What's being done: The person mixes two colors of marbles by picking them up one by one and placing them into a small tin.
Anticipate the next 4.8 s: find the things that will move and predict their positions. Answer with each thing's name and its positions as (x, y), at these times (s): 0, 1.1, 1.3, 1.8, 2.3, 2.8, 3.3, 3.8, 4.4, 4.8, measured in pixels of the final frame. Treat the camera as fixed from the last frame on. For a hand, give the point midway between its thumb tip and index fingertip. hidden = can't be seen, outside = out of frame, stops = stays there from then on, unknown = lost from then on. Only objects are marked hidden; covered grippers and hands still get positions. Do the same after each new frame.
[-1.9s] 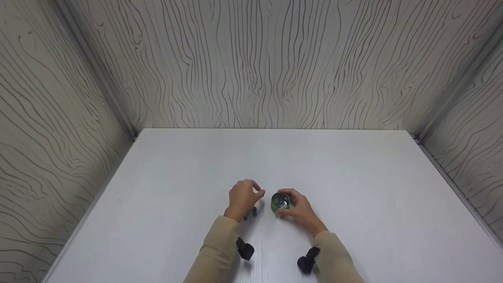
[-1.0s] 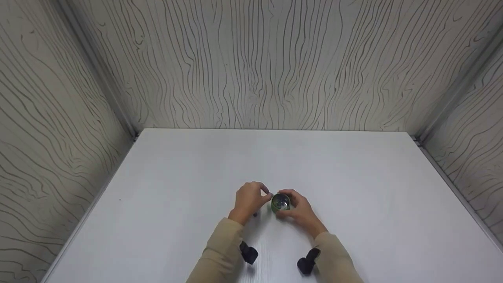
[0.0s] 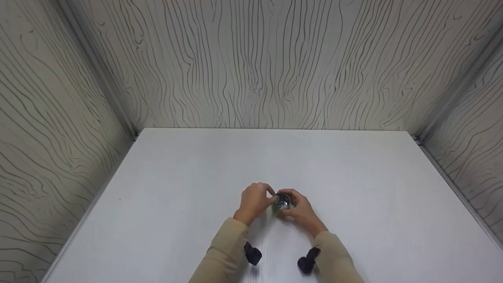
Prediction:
left hand: (281, 203) (282, 206) (283, 206) (283, 207) (282, 206) (280, 204) (276, 203) (271, 202) (262, 205) (256, 209)

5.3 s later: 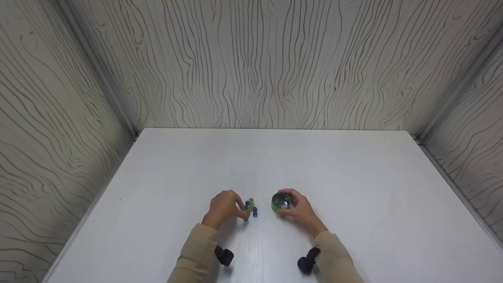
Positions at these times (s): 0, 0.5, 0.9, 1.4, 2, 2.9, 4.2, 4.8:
blue marble: (246, 218) (245, 218) (246, 218) (246, 218) (245, 218) (249, 212) (261, 206) (267, 203)
left hand: (252, 221) (251, 225) (251, 225) (251, 226) (251, 227) (255, 220) (267, 213) (272, 210)

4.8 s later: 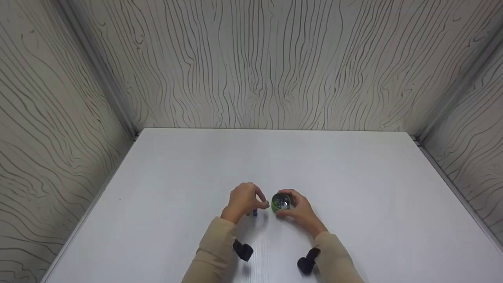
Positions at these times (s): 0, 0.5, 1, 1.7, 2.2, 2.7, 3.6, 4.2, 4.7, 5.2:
blue marble: (266, 204) (271, 202) (275, 201) (277, 200) (280, 200) (281, 201) hidden hidden hidden hidden
left hand: (272, 211) (276, 208) (280, 208) (282, 207) (284, 207) (285, 209) (282, 207) (279, 205) (272, 202) (267, 202)

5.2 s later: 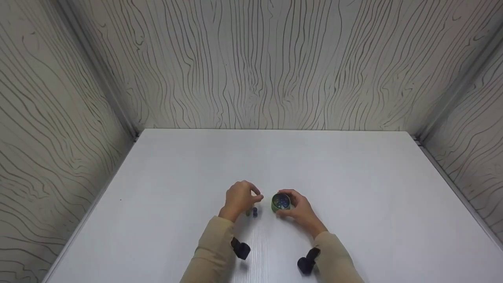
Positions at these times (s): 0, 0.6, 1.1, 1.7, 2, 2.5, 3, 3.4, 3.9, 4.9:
green marble: hidden hidden hidden (251, 200) (252, 200) (252, 199) (251, 199) (253, 198) (254, 197) (268, 197)
left hand: (267, 202) (261, 203) (257, 204) (257, 206) (258, 206) (258, 206) (258, 206) (258, 204) (260, 204) (273, 204)

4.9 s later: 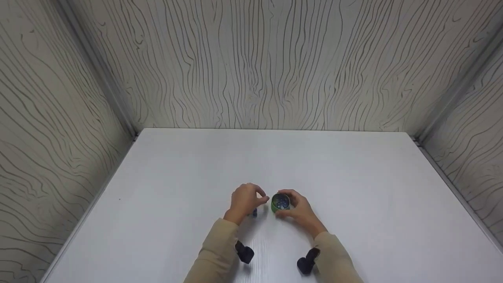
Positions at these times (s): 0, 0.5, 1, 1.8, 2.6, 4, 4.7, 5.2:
left hand: (272, 204) (276, 204) (280, 204) (283, 206) (281, 207) (272, 202) (266, 202) (264, 202)

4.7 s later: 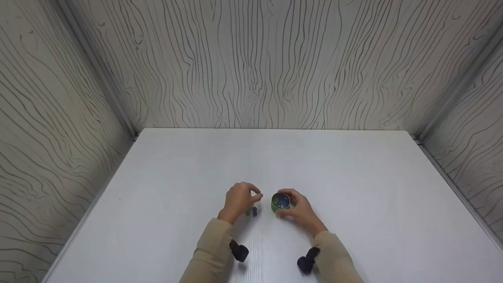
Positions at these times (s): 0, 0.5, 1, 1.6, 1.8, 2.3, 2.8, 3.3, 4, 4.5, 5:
left hand: (266, 201) (264, 202) (259, 204) stops

